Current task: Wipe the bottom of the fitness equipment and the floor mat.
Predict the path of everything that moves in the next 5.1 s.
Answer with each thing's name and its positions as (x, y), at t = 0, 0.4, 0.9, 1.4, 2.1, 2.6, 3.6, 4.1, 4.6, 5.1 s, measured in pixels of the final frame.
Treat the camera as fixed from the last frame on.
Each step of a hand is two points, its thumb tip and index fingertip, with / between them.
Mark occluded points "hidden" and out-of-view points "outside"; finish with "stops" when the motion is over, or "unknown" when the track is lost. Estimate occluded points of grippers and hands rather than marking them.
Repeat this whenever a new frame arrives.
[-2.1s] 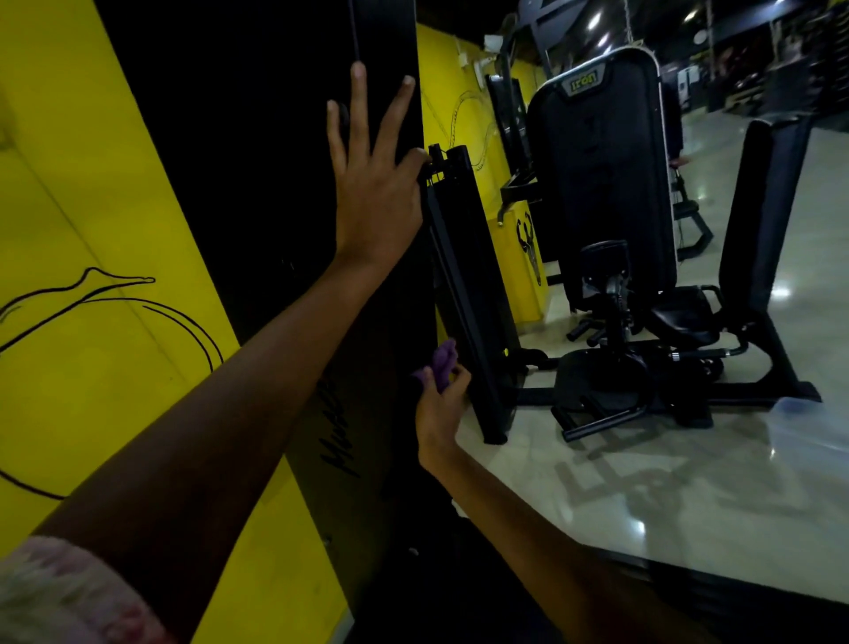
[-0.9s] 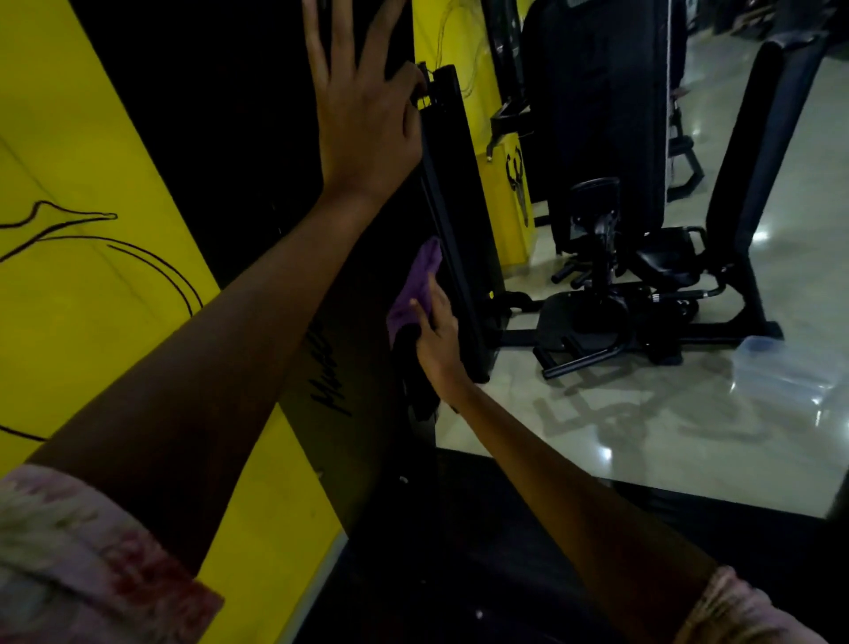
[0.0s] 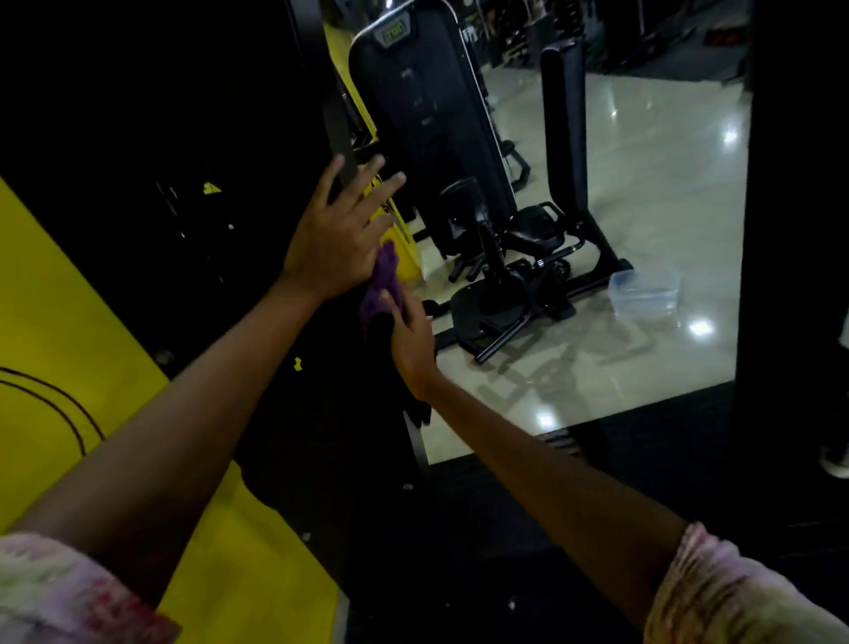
purple and black cleaning cloth: (381, 288) (390, 267) (403, 313) (404, 337) (409, 413) (418, 400) (415, 418) (420, 450) (423, 463) (433, 470)
left hand: (378, 227)/(377, 224) (383, 223)/(379, 215) (383, 224)/(376, 219) (379, 224)/(375, 218) (388, 251)/(379, 246) (398, 280)/(385, 275) (429, 365)/(412, 355) (433, 426)/(419, 379) (413, 468)/(427, 409) (426, 490)/(436, 437)
right hand: (381, 298)/(385, 284) (384, 270)/(386, 270) (402, 327)/(398, 326) (397, 350)/(396, 340) (404, 424)/(407, 408) (414, 418)/(413, 409) (413, 432)/(416, 420) (416, 462)/(421, 445) (424, 470)/(428, 454) (429, 472)/(430, 458)

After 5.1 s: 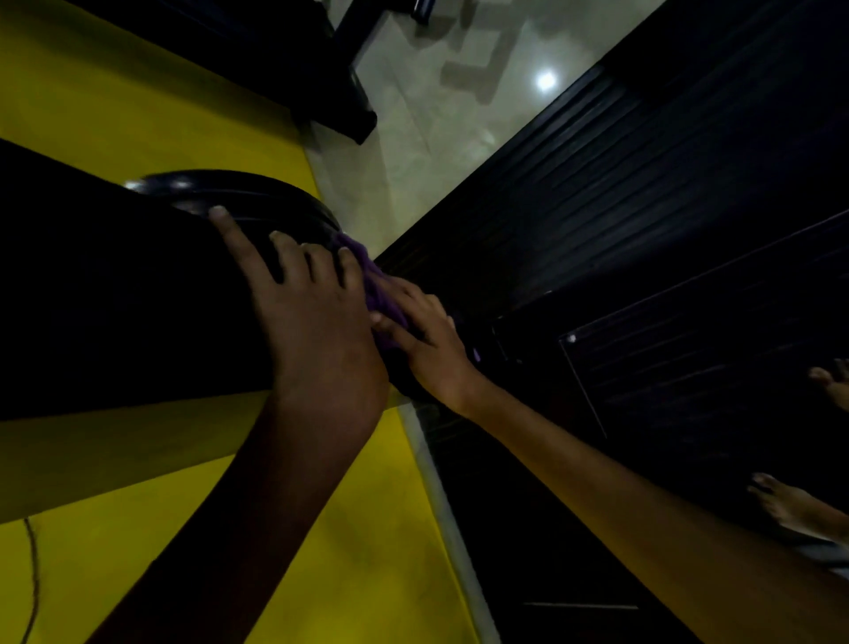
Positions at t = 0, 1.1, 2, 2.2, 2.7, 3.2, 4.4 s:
purple and black cleaning cloth: (375, 292) (432, 312) (444, 317) (461, 320) (482, 322) (467, 317) outside
right hand: (364, 308)/(363, 267) (430, 330)/(429, 306) (449, 338)/(443, 316) (462, 341)/(458, 321) (481, 327)/(480, 319) (472, 328)/(464, 317) outside

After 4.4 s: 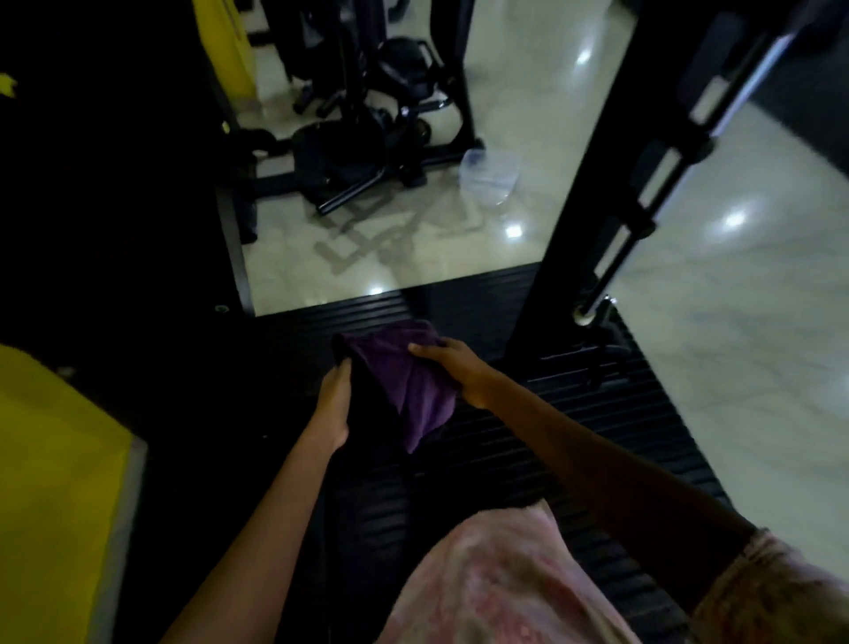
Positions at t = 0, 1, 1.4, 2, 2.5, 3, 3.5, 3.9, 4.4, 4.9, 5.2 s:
purple and black cleaning cloth: (402, 378) (813, 399) outside outside outside (713, 16) (601, 15) (534, 35) outside outside outside
left hand: (353, 353)/(370, 358) (781, 336)/(787, 357) outside outside outside outside (591, 4)/(584, 6) (528, 28)/(516, 33) outside outside outside
right hand: (403, 350)/(405, 351) (847, 358)/(831, 355) outside outside outside outside outside (534, 3)/(510, 7) outside outside outside

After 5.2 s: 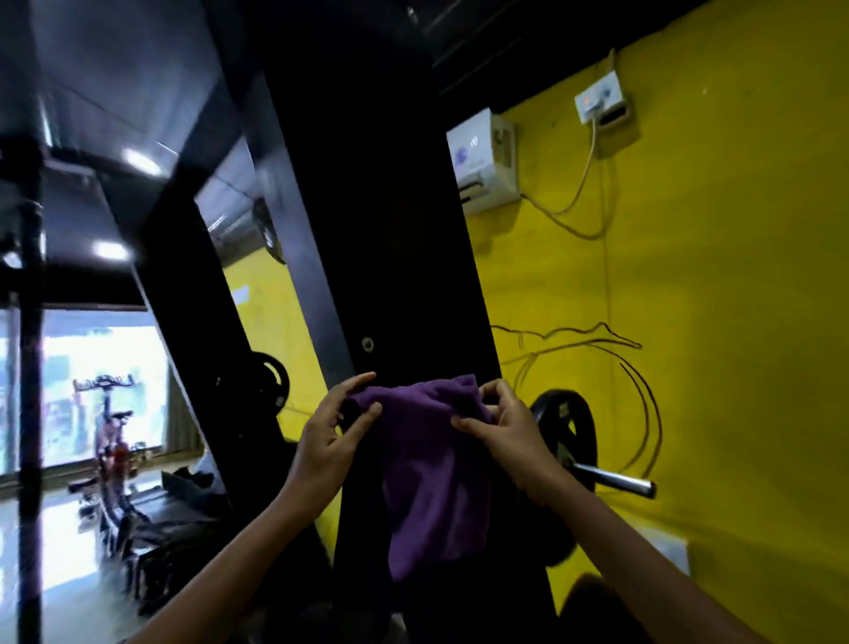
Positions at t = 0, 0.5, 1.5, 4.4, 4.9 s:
purple and black cleaning cloth: (430, 471) (430, 241) (431, 112) hidden hidden
left hand: (377, 410)/(377, 380) (415, 244)/(408, 222) (338, 102)/(315, 48) unknown
right hand: (450, 426)/(474, 409) (452, 218)/(463, 216) (390, 99)/(404, 64) unknown

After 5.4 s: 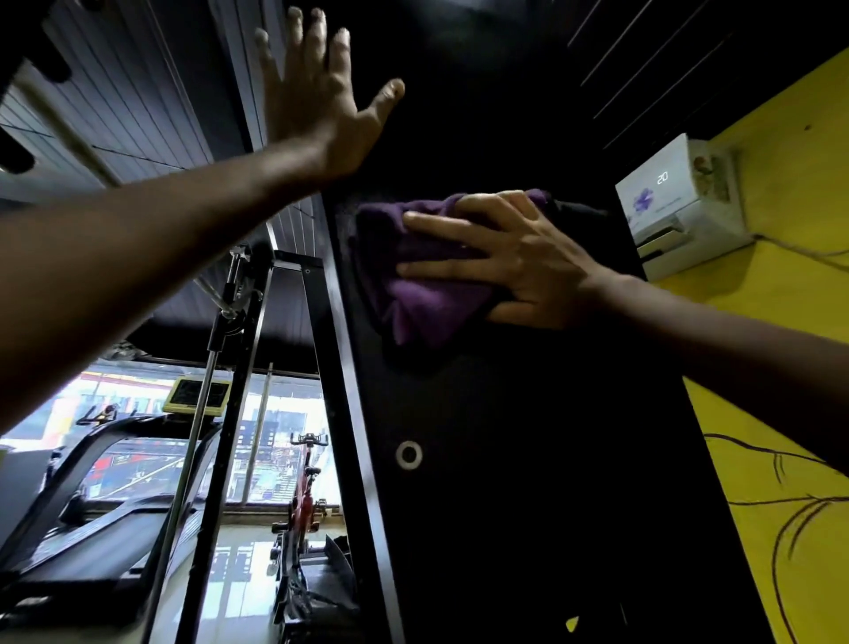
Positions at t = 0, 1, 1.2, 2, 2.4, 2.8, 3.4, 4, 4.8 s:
purple and black cleaning cloth: (435, 266) (510, 293) (623, 259) (653, 358) (613, 405) (567, 465) outside outside outside
left hand: (390, 76)/(329, 18) (439, 215)/(411, 134) (435, 234)/(410, 155) (454, 381)/(440, 306) (463, 515)/(457, 429) (458, 507)/(454, 433) (445, 524)/(447, 444) outside/(489, 538) outside/(493, 582)
right hand: (454, 304)/(402, 254) (511, 348)/(495, 276) (598, 294)/(612, 233) (607, 384)/(637, 338) (600, 464)/(603, 384) (539, 527)/(565, 447) outside/(498, 623) outside outside

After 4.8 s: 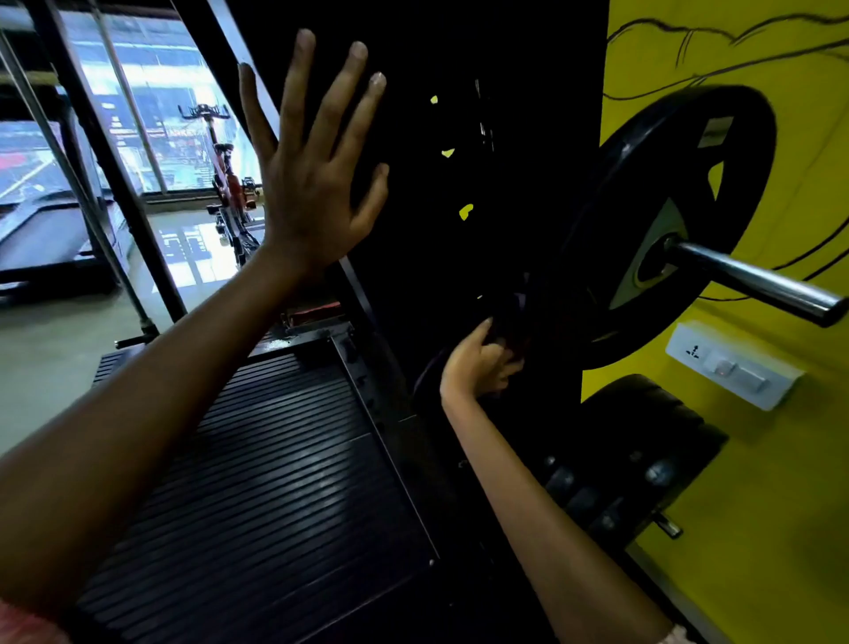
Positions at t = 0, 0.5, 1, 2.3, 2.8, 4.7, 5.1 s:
purple and black cleaning cloth: (496, 337) (493, 349) (491, 393) (482, 390) (471, 396) hidden hidden
left hand: (381, 148)/(362, 67) (416, 259)/(421, 204) (415, 259)/(421, 209) (430, 308)/(446, 277) (431, 321)/(442, 289) (455, 369)/(476, 332) (384, 311)/(387, 254)
right hand: (488, 319)/(506, 326) (490, 332)/(511, 343) (516, 366)/(541, 363) (455, 407)/(486, 402) (441, 402)/(479, 403) unknown

